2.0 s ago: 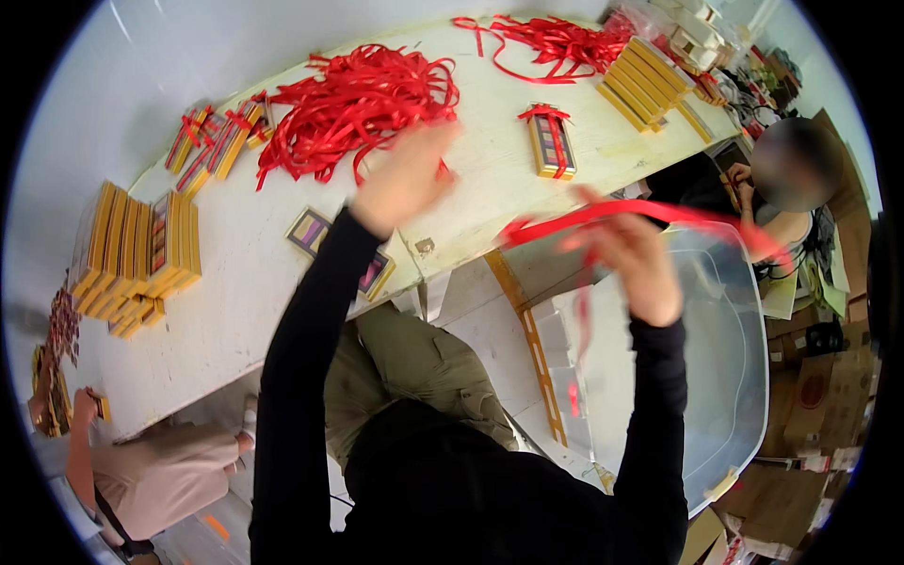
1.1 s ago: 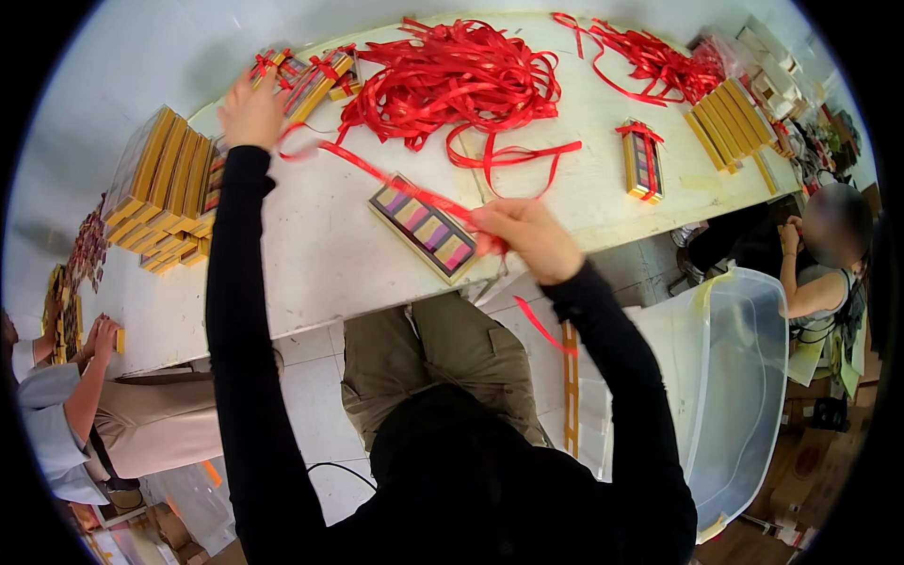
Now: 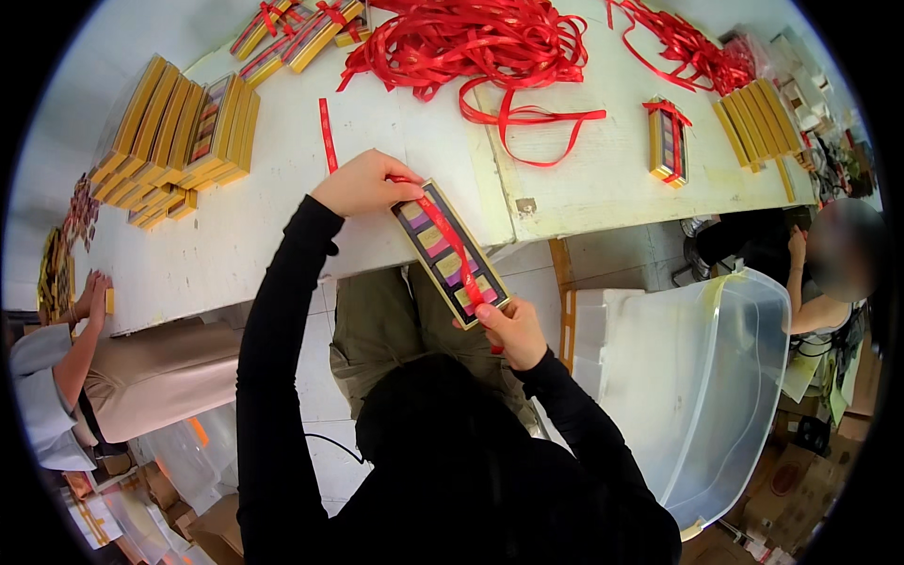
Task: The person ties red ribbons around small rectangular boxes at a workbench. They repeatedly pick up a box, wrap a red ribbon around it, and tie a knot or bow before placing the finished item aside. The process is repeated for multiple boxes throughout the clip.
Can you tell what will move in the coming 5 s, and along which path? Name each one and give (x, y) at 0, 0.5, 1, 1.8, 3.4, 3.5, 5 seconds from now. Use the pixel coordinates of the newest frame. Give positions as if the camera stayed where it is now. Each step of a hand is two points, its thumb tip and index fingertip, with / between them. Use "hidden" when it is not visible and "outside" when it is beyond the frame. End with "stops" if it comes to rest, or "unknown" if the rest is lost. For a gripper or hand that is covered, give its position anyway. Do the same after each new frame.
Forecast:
gold box with colorful window: (449, 254) (415, 337) (441, 340) (417, 296) (453, 411) stops
red satin ribbon: (446, 237) (416, 327) (436, 321) (406, 307) (446, 390) (445, 390) (444, 382)
left hand: (422, 194)/(422, 189) (383, 280)/(388, 263) (409, 257)/(402, 250) (378, 242)/(392, 210) (432, 374)/(461, 357) (431, 368)/(458, 358) (437, 381)/(442, 371)
right hand: (473, 316)/(467, 317) (469, 395)/(454, 347) (455, 393)/(450, 352) (468, 371)/(465, 368) (467, 414)/(454, 389) (466, 416)/(453, 390) (469, 349)/(465, 335)

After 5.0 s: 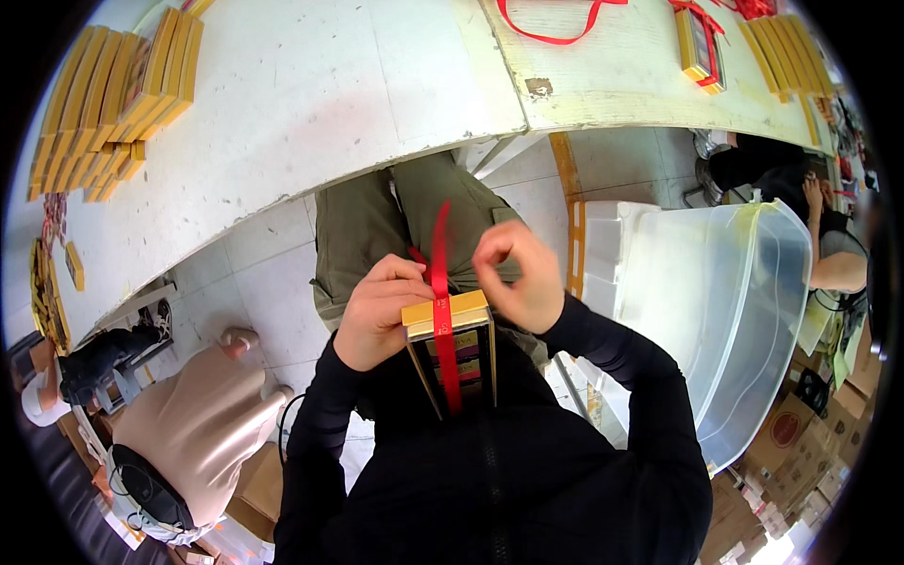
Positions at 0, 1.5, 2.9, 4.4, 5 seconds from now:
gold box with colorful window: (452, 353) (477, 342) (389, 105) (391, 97) (386, 105)
red satin ribbon: (444, 318) (476, 307) (363, 46) (372, 57) (362, 64)
left hand: (435, 316)/(440, 304) (416, 293)/(422, 283) (388, 43)/(389, 46) (331, 37)/(342, 38) (337, 88)/(331, 75)
right hand: (473, 272)/(467, 256) (488, 336)/(475, 315) (337, 3)/outside outside/(394, 5) (400, 63)/(383, 56)

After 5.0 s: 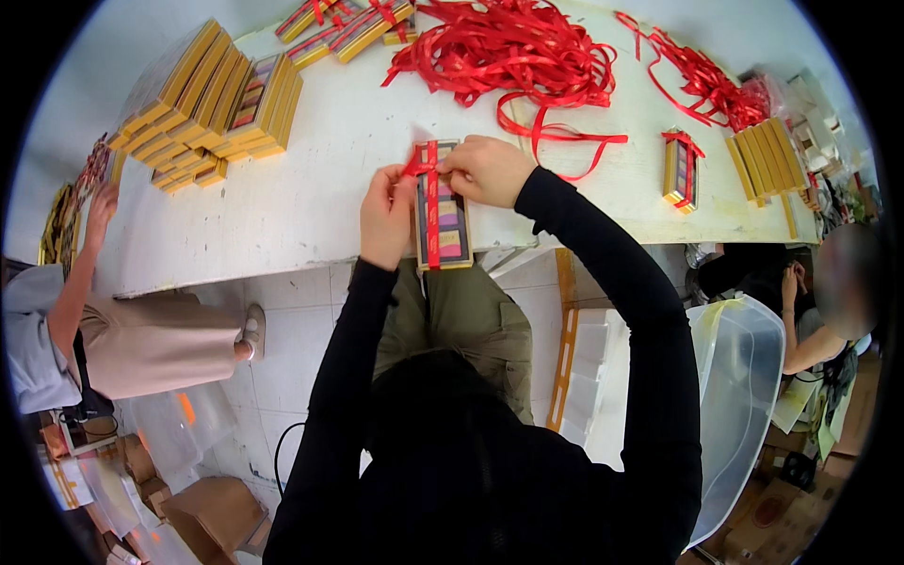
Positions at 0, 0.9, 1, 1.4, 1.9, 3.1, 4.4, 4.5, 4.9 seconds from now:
gold box with colorful window: (442, 208) (444, 197) (445, 197) (446, 196) (445, 199) (447, 200) (458, 214) stops
red satin ribbon: (431, 172) (436, 168) (437, 167) (438, 164) (439, 165) (429, 170) (448, 175) (455, 190) (452, 184)
left hand: (411, 186)/(407, 174) (439, 266)/(443, 213) (441, 265)/(441, 211) (437, 246)/(419, 193) (415, 170)/(403, 178) (401, 187)/(397, 186) (434, 187)/(443, 175) (438, 197)/(449, 186) (441, 200)/(449, 189)
right hand: (458, 178)/(446, 169) (463, 187)/(446, 152) (465, 186)/(447, 150) (466, 184)/(445, 153) (459, 159)/(448, 146) (435, 191)/(457, 180) (422, 124)/(414, 120) (433, 119)/(424, 111) (457, 154)/(467, 155)

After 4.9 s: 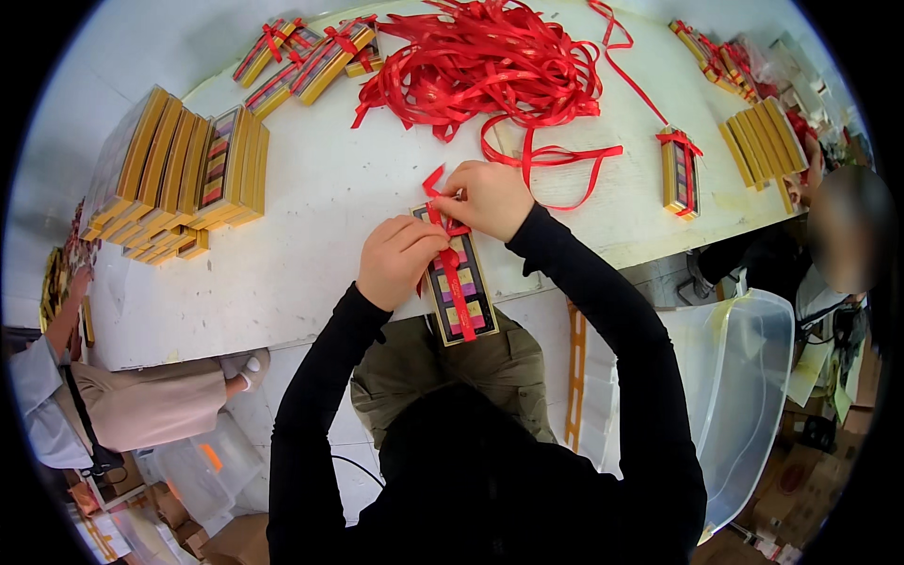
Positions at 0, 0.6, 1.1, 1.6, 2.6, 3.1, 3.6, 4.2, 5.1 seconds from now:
left hand: (434, 253)/(440, 242) (444, 239)/(435, 199) (440, 236)/(447, 222) (434, 231)/(441, 218) (441, 235)/(444, 213) (437, 230)/(435, 220) (433, 228)/(429, 221) (441, 215)/(430, 213) (433, 220)/(427, 203)
right hand: (444, 199)/(454, 195) (444, 180)/(448, 181) (464, 261)/(470, 253) (459, 233)/(465, 222) (459, 225)/(461, 216) (453, 228)/(457, 220) (459, 227)/(462, 212) (464, 225)/(471, 222) (473, 209)/(478, 214)

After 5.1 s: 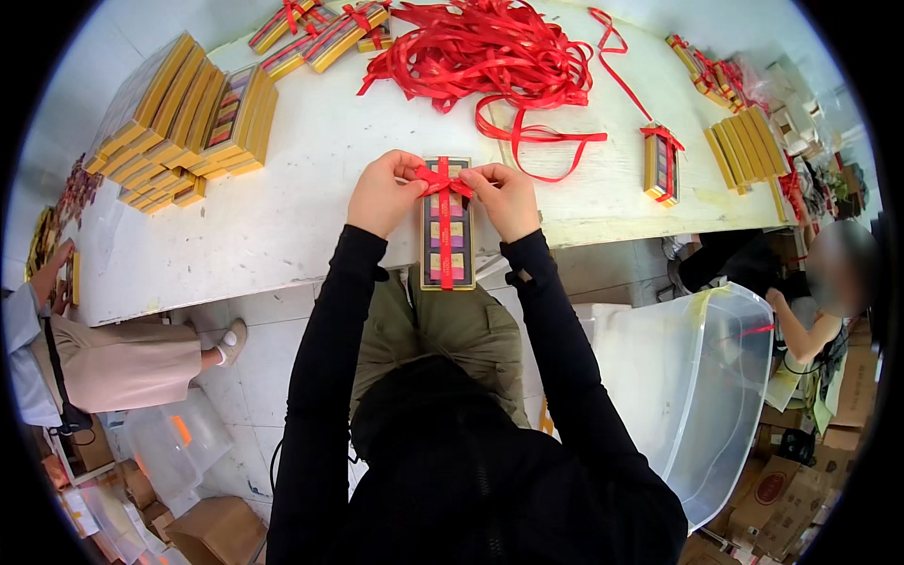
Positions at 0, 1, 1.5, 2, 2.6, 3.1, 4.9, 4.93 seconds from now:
gold box with colorful window: (446, 225) (455, 233) (456, 228) (432, 224) (415, 224) (351, 9) outside outside
red satin ribbon: (444, 184) (459, 192) (458, 196) (432, 192) (411, 194) outside outside outside
red satin ribbon: hidden hidden hidden hidden hidden hidden (637, 272) (610, 261)
left hand: (425, 181)/(420, 166) (455, 181)/(434, 169) (438, 168)/(424, 162) (431, 171)/(423, 154) (402, 167)/(389, 136) (283, 183)/(247, 162) (551, 203)/(585, 153) (577, 275)/(632, 218)
right hand: (463, 173)/(468, 181) (473, 197)/(495, 216) (437, 276)/(507, 200) (432, 278)/(482, 194) (432, 267)/(445, 190) (347, 35)/(376, 10) (643, 330)/(640, 327) (603, 315)/(601, 313)

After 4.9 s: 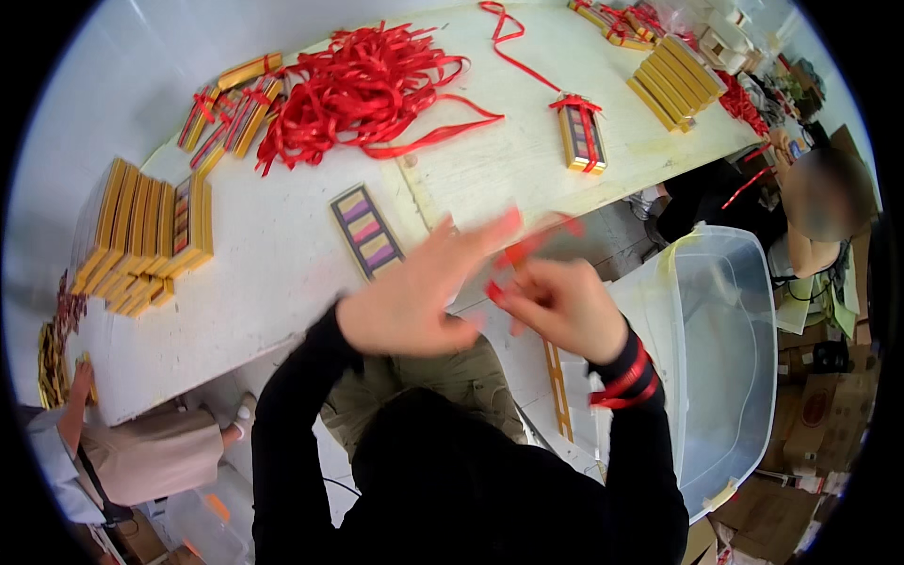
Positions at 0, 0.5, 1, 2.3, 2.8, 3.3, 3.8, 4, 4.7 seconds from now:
gold box with colorful window: (369, 234) (369, 234) (383, 249) (403, 308) (430, 416) (423, 439) (426, 440) (424, 437) (443, 434)
red satin ribbon: (520, 257) (387, 230) (377, 239) (393, 308) (410, 385) (402, 413) (410, 408) (404, 405) (431, 403)
left hand: (484, 283)/(516, 209) (247, 152)/(268, 112) (357, 209)/(339, 198) (352, 249)/(356, 251) (400, 365)/(410, 358) (404, 388)/(409, 390) (412, 375)/(418, 376) (401, 373)/(409, 372) (424, 393)/(437, 389)
right hand: (526, 314)/(528, 311) (516, 316)/(503, 315) (398, 297)/(406, 300) (431, 365)/(429, 356) (435, 352)/(417, 344) (426, 387)/(413, 382) (424, 382)/(417, 376) (421, 380)/(414, 375) (432, 374)/(424, 369)

